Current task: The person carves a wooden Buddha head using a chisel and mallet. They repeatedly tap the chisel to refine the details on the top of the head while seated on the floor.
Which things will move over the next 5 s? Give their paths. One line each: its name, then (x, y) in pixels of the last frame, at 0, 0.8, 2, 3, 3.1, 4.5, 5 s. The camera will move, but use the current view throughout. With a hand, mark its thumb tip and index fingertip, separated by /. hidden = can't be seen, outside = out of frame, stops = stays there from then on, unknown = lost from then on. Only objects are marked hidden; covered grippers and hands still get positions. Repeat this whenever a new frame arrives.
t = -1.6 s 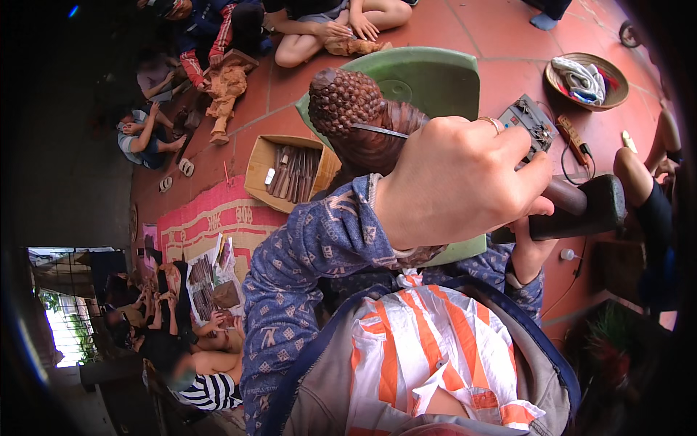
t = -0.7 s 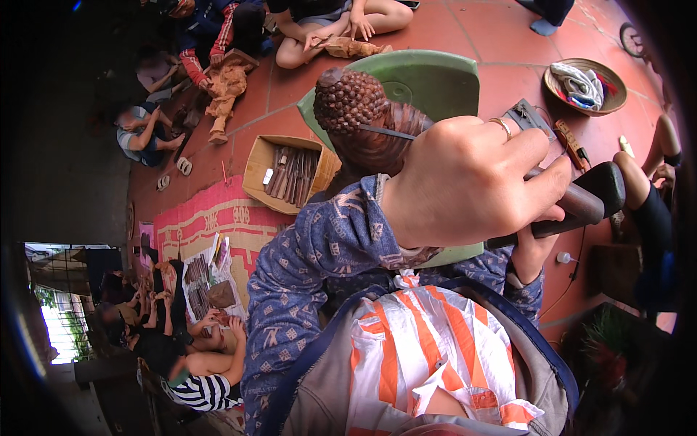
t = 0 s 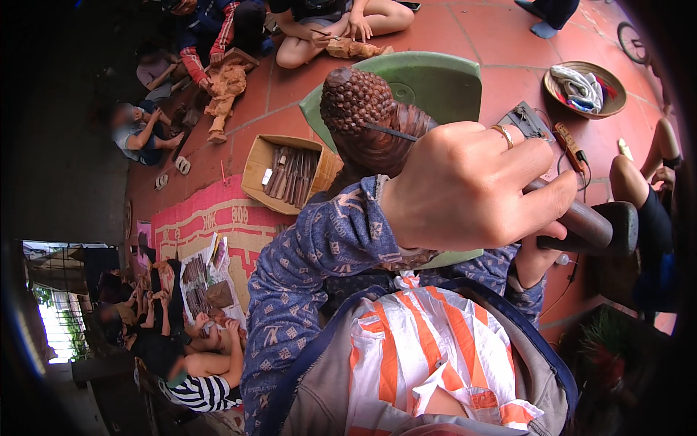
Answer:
wood-handled chisel: (506, 180) (489, 213) (245, 203) (296, 244) (298, 244) (210, 137) (214, 138)
dark wooden mallet: (577, 233) (578, 249) (466, 199) (475, 180) (475, 180) hidden hidden
left hand: (540, 224)/(552, 179) (520, 269)/(531, 219) (253, 209)/(217, 171) (378, 245)/(354, 227) (379, 245)/(355, 227) (308, 131)/(285, 120) (313, 117)/(289, 113)
right hand: (524, 220)/(548, 200) (527, 225)/(548, 224) (466, 235)/(483, 202) (410, 238)/(419, 230) (411, 236)/(419, 229) (381, 158)/(385, 96) (383, 158)/(386, 96)

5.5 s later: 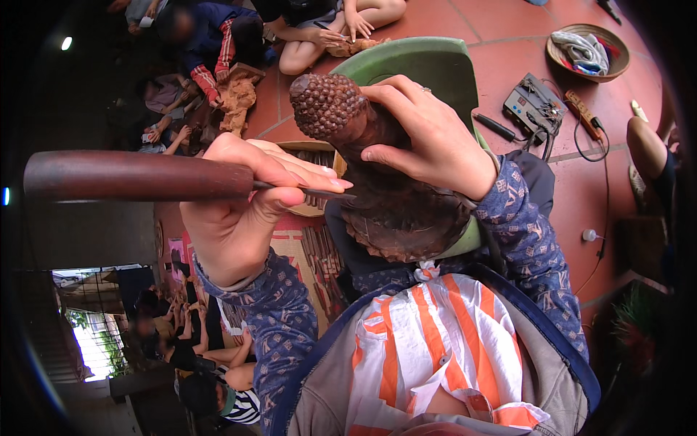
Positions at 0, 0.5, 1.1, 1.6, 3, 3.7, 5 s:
wood-handled chisel: (202, 180) (296, 251) (298, 246) (305, 252) (277, 255) (304, 259) (272, 258)
left hand: (309, 203)/(283, 177) (324, 193)/(294, 197) (322, 203)/(294, 194) (326, 204)/(305, 190) (312, 201)/(284, 198) (325, 192)/(301, 189) (312, 176)/(282, 188)

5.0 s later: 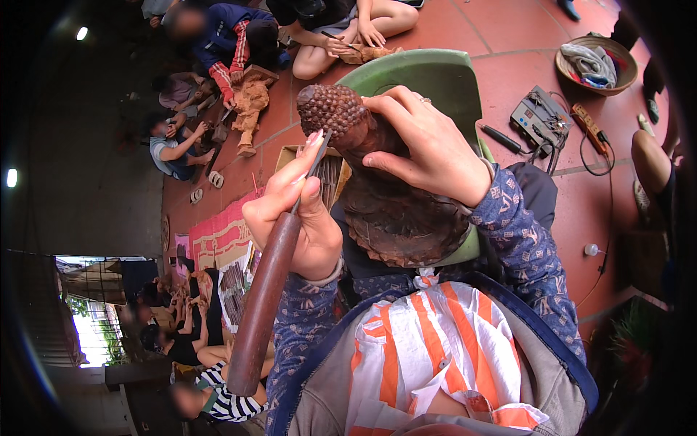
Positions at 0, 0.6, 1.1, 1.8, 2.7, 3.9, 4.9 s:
wood-handled chisel: (277, 251) (264, 246) (272, 248) (255, 256) (439, 232) (429, 205) (454, 210)
dark wooden mallet: hidden hidden hidden hidden (512, 173) (515, 236) (562, 259)
left hand: (316, 177)/(289, 187) (313, 214)/(285, 197) (312, 185)/(284, 186) (297, 223)/(271, 213) (454, 259)/(465, 250) (446, 239)/(457, 221) (490, 278)/(492, 224)

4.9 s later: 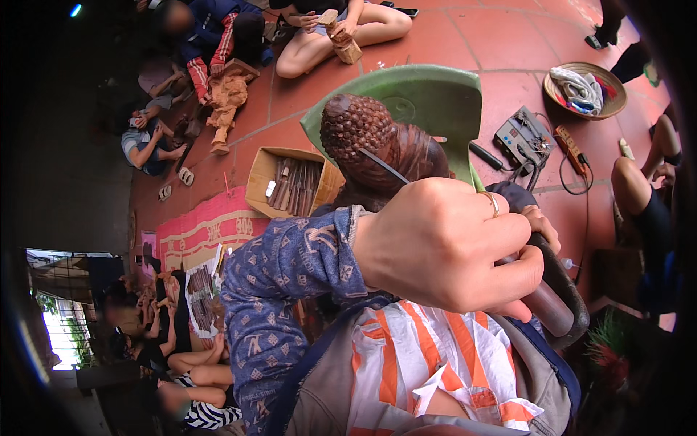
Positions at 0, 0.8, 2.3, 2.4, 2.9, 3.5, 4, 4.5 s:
wood-handled chisel: (474, 240) (483, 225) (487, 226) (485, 225) (483, 245) (477, 255) (475, 246) (457, 249)
dark wooden mallet: (550, 278) (568, 274) (571, 280) (576, 281) (590, 296) (586, 309) (585, 324) (537, 323)
left hand: (502, 303)/(512, 257) (522, 282)/(525, 240) (531, 279)/(537, 238) (531, 280)/(537, 239) (515, 303)/(528, 271) (505, 316)/(519, 279) (501, 317)/(510, 274) (473, 322)/(469, 280)
right hand: (506, 229)/(524, 235) (515, 238)/(526, 233) (546, 261)/(542, 236) (549, 271)/(546, 244) (535, 244)/(549, 248) (535, 254)/(551, 258) (536, 264)/(553, 269) (510, 260)/(533, 267)

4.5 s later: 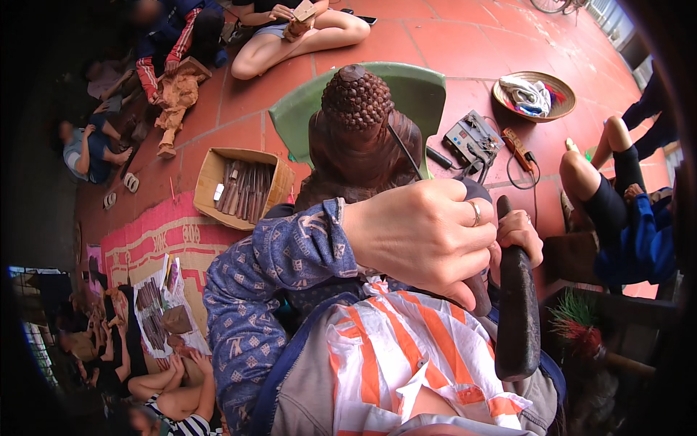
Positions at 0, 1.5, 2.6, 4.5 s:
wood-handled chisel: (441, 223) (427, 219) (431, 241) (436, 239)
dark wooden mallet: (516, 292) (485, 285) (511, 322) (509, 309)
left hand: (465, 292)/(458, 250) (469, 279)/(426, 248) (477, 319)/(419, 263) (458, 324)/(443, 258)
right hand: (481, 238)/(503, 243) (477, 225)/(497, 237) (497, 250)/(518, 262) (490, 241)/(512, 255)

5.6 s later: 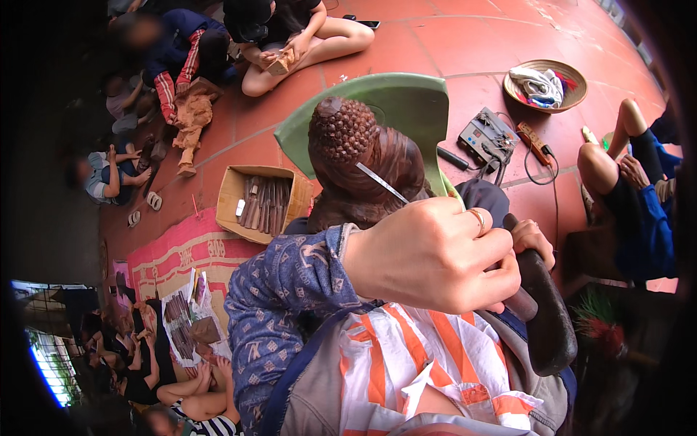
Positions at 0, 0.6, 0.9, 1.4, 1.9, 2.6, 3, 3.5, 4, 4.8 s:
wood-handled chisel: (455, 242) (452, 232) (465, 230) (470, 212) (466, 231) (461, 243) (450, 254) (461, 243) (420, 269) (233, 240)
dark wooden mallet: (542, 296) (544, 291) (552, 285) (556, 266) (554, 277) (557, 298) (546, 303) (543, 293) (492, 195) (437, 207)
left hand: (476, 280)/(486, 266) (488, 294)/(486, 250) (505, 296)/(497, 245) (515, 268)/(510, 222) (506, 278)/(509, 240) (494, 303)/(500, 253) (479, 306)/(488, 273) (486, 279)/(507, 253) (435, 293)/(434, 242) (261, 232)/(256, 220)
right hand: (497, 243)/(516, 250) (494, 238)/(512, 242) (497, 236)/(514, 242) (499, 228)/(515, 235) (494, 236)/(512, 241) (512, 237)/(530, 244) (515, 236)/(535, 246) (485, 248)/(504, 252) (459, 239)/(471, 231) (444, 245)/(458, 211)

